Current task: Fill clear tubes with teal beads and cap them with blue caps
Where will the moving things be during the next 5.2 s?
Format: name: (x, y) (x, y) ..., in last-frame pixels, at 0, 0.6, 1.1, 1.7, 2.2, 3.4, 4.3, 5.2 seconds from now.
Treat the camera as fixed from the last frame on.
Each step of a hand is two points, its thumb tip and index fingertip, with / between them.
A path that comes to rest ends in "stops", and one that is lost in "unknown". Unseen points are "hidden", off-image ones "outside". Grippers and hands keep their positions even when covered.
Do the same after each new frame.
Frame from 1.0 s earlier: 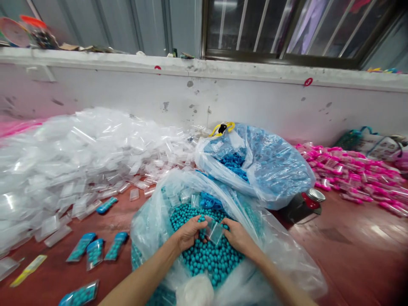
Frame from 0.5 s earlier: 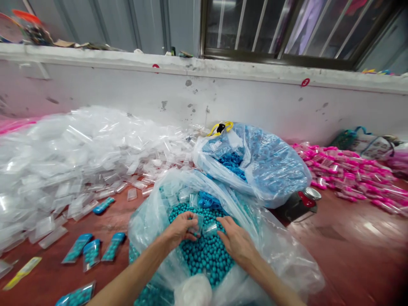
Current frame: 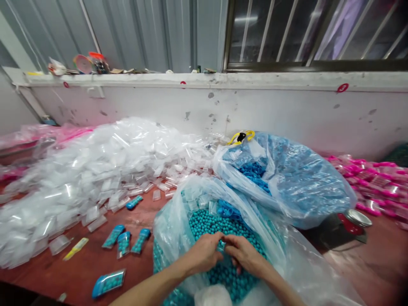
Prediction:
clear plastic tube: (221, 246) (225, 240) (219, 241) (230, 244) (239, 239) (215, 255) (226, 249) (223, 249)
blue tube cap: hidden hidden hidden (245, 237) (255, 240) (228, 250) (236, 253) (226, 243)
left hand: (218, 257)/(225, 246) (230, 251)/(228, 246) (222, 241)/(220, 238) (226, 254)/(229, 254) (243, 242)/(239, 243) (220, 244)/(218, 247) (220, 248)/(220, 243) (226, 249)/(225, 238)
right hand: (229, 247)/(221, 245) (239, 245)/(234, 245) (237, 221)/(233, 223) (243, 243)/(244, 246) (252, 244)/(253, 253) (234, 252)/(230, 253) (236, 254)/(234, 256) (229, 240)/(233, 245)

